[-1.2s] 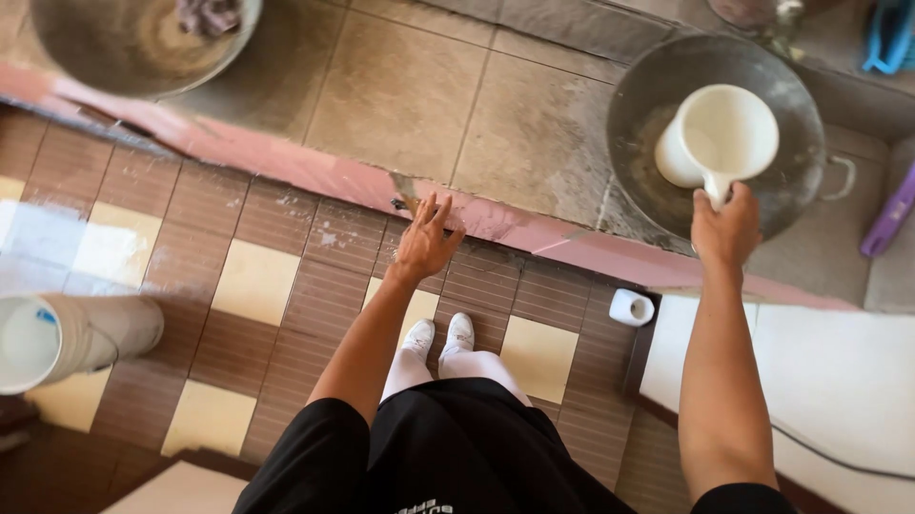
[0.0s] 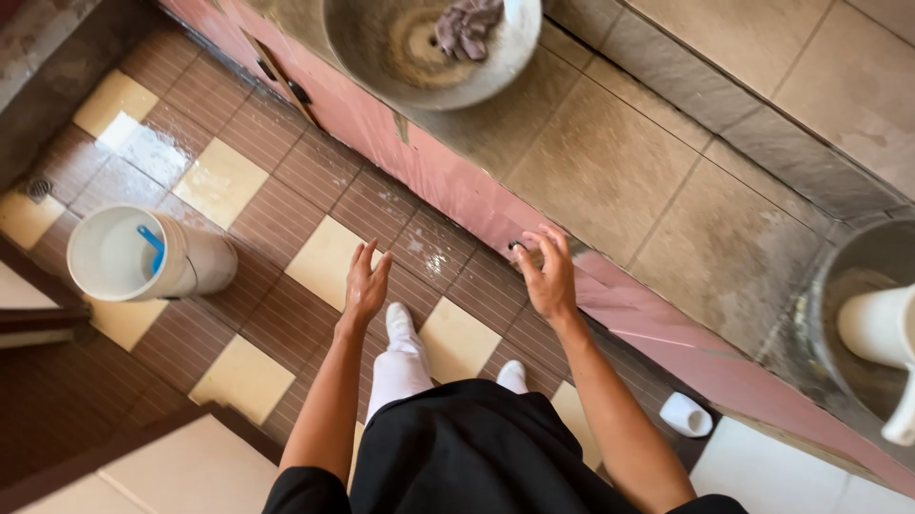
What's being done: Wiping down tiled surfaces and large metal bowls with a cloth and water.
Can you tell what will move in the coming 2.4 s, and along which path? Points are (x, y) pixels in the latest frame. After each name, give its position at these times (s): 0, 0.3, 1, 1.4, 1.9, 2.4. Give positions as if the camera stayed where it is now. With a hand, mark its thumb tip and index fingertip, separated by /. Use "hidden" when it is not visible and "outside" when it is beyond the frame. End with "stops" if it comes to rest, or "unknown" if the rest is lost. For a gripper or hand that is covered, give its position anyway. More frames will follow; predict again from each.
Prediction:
left hand: (388, 254)/(375, 239) (316, 228)/(311, 223) (264, 223)/(264, 228) (285, 178)/(285, 184) (311, 51)/(308, 26) outside
right hand: (517, 248)/(525, 236) (448, 153)/(460, 142) (441, 28)/outside (433, 44)/(457, 2) (426, 37)/(460, 8) (435, 33)/(466, 10)

